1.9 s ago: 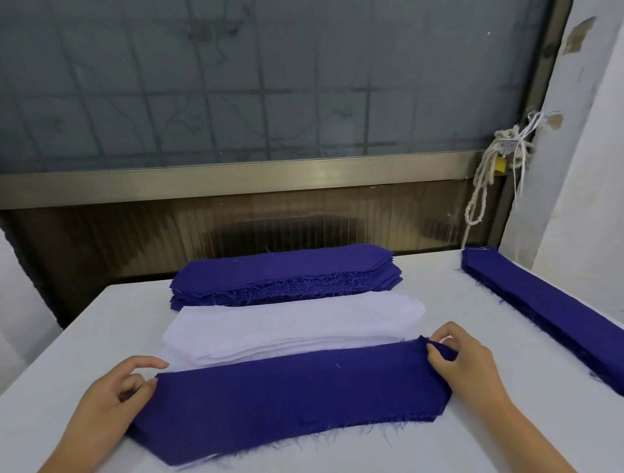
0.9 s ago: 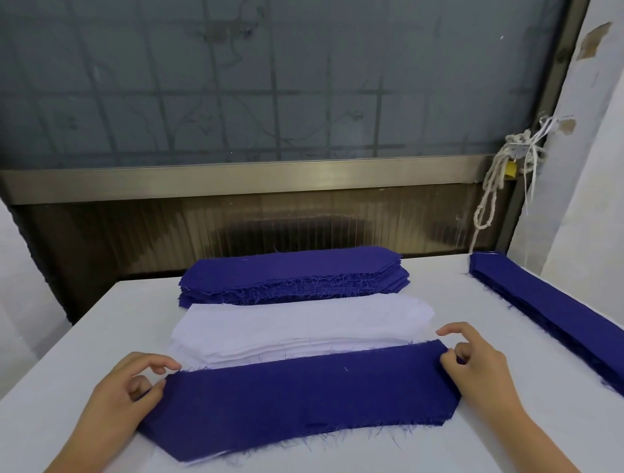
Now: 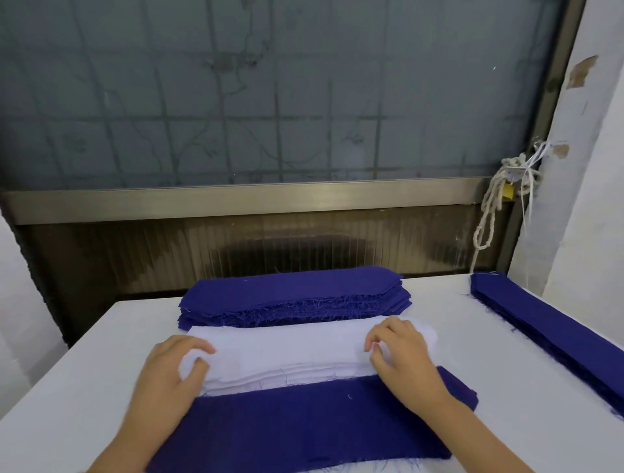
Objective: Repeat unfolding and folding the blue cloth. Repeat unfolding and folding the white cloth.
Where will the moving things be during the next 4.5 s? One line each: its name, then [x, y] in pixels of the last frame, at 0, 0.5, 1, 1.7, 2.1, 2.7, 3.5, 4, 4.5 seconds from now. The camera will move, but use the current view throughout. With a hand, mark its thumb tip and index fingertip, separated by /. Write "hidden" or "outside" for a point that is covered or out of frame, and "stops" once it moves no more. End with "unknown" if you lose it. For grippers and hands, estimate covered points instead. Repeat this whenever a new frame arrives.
left hand: [201, 356]/[214, 355] [265, 336]/[269, 314] [275, 343]/[270, 343] [274, 349]/[271, 348] [278, 347]/[277, 318] [268, 355]/[272, 343] [238, 349]/[240, 336] [214, 336]/[212, 338] [185, 325]/[185, 342]
right hand: [371, 347]/[365, 351] [312, 336]/[304, 323] [312, 338]/[305, 325] [314, 336]/[303, 323] [317, 330]/[304, 314] [322, 341]/[315, 330] [373, 321]/[368, 313] [386, 317]/[388, 314] [402, 307]/[402, 306]

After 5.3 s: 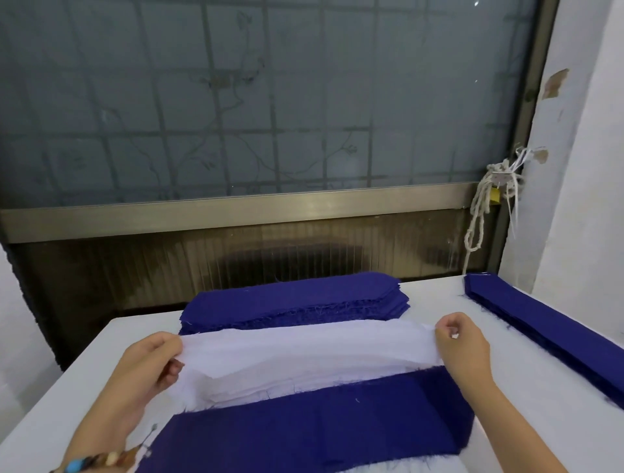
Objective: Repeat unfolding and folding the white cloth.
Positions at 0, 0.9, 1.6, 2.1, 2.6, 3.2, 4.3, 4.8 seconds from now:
white cloth piece: [310, 346] [319, 425] stops
white cloth piece: [302, 378] [302, 378] [302, 378] [302, 378] [302, 378] [306, 351] [309, 353] [311, 349]
left hand: [181, 347]/[184, 358] [179, 448]/[186, 429] [171, 441]/[185, 426] [199, 390]/[199, 363] [264, 352]/[263, 329] [263, 366]/[260, 366] [229, 364]/[224, 361] [233, 355]/[221, 356]
right hand: [445, 327]/[439, 328] [449, 382]/[452, 364] [454, 378]/[447, 374] [379, 355]/[369, 335] [313, 349]/[310, 327] [312, 348]/[311, 321] [355, 333]/[354, 327] [409, 317]/[406, 317]

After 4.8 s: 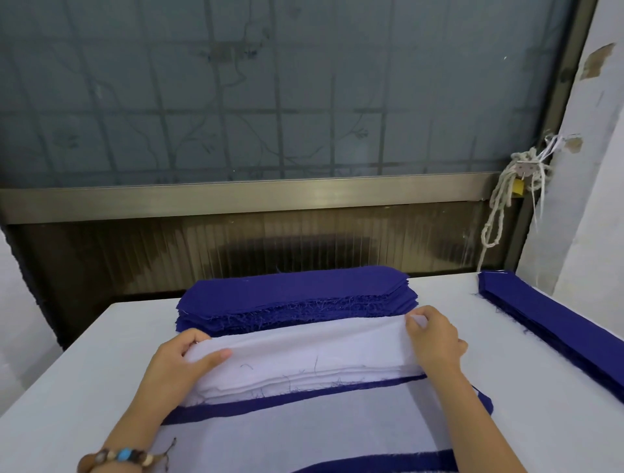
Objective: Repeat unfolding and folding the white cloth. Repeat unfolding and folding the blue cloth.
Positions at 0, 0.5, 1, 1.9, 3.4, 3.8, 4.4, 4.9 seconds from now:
white cloth piece: [307, 347] [304, 336] [305, 341] [309, 426] [309, 425] [319, 415] [319, 415] hidden
left hand: [226, 348]/[214, 348] [191, 327]/[189, 333] [181, 334]/[185, 334] [169, 446]/[166, 447] [165, 449]/[178, 419] outside [264, 298]/[266, 281] [270, 281]/[263, 279]
right hand: [416, 315]/[412, 315] [420, 308]/[418, 309] [422, 306]/[420, 308] [440, 366]/[442, 361] [443, 376]/[437, 369] [415, 402]/[421, 410] [325, 292]/[313, 277] [286, 286]/[297, 287]

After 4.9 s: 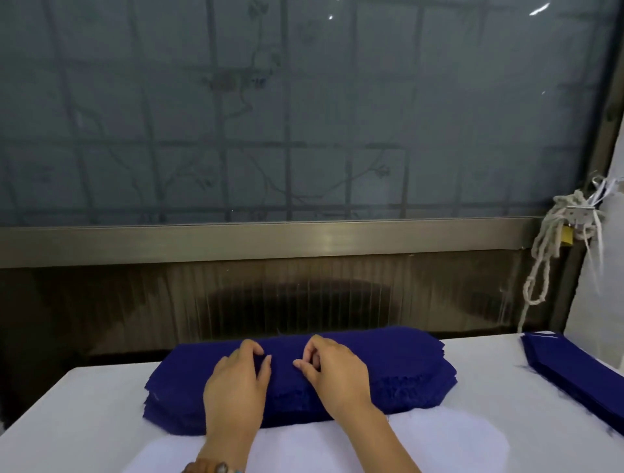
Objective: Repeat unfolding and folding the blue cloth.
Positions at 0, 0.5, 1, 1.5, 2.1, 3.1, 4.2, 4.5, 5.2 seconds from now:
blue cloth piece: [289, 358] [289, 358] [289, 358] [288, 363] [295, 364] [295, 360] [297, 356] [298, 351] [308, 461]
left hand: [269, 351]/[262, 347] [260, 350]/[246, 325] [256, 349]/[255, 334] [224, 354]/[176, 350] [171, 361]/[159, 366] [160, 338]/[176, 331] [181, 344]/[187, 354] [177, 334]/[183, 333] outside/[119, 471]
right hand: [291, 357]/[304, 359] [304, 351]/[299, 327] [306, 351]/[304, 326] [306, 352]/[302, 333] [308, 352]/[302, 335] [309, 350]/[301, 333] [406, 342]/[416, 344] [420, 332]/[420, 340] [499, 423]/[489, 433]

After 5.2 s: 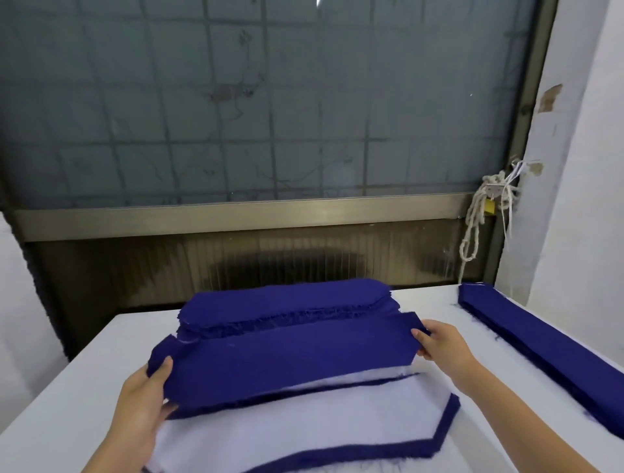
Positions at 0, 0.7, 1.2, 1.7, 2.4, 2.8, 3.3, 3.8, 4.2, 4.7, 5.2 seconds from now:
blue cloth piece: [291, 358] [300, 418] [300, 423] [300, 421] [303, 422] [308, 419] stops
left hand: [168, 357]/[170, 357] [169, 422]/[172, 407] [159, 442]/[166, 431] [155, 446]/[165, 432] [187, 448]/[203, 427] [199, 454]/[213, 439] [225, 390]/[217, 405] [257, 312]/[260, 297] [244, 295]/[244, 292] [242, 297]/[224, 290] [236, 296]/[232, 300]
right hand: [415, 330]/[408, 336] [429, 385]/[426, 395] [439, 394]/[432, 379] [443, 398]/[432, 393] [424, 394]/[409, 390] [406, 402]/[397, 408] [374, 367]/[391, 386] [304, 321]/[295, 297] [287, 291]/[289, 285] [285, 288]/[284, 279] [283, 291]/[287, 291]

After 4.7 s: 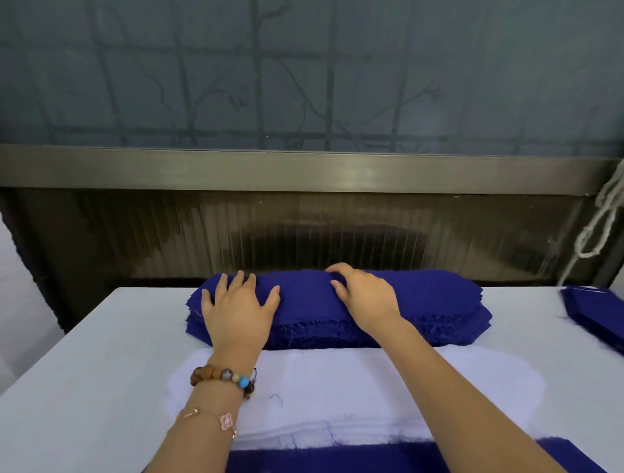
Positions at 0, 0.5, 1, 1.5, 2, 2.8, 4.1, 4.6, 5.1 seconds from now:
left hand: [274, 282]/[250, 269] [266, 281]/[261, 285] [237, 284]/[200, 275] [206, 274]/[204, 278] [192, 271]/[196, 271] [217, 284]/[202, 282] [198, 271]/[198, 269] [241, 276]/[220, 251] [287, 283]/[286, 279]
right hand: [332, 275]/[329, 261] [329, 280]/[334, 279] [329, 282]/[336, 283] [329, 281]/[337, 282] [331, 281]/[338, 284] [330, 287]/[338, 289] [327, 285]/[334, 279] [335, 288]/[331, 282] [332, 287]/[331, 280]

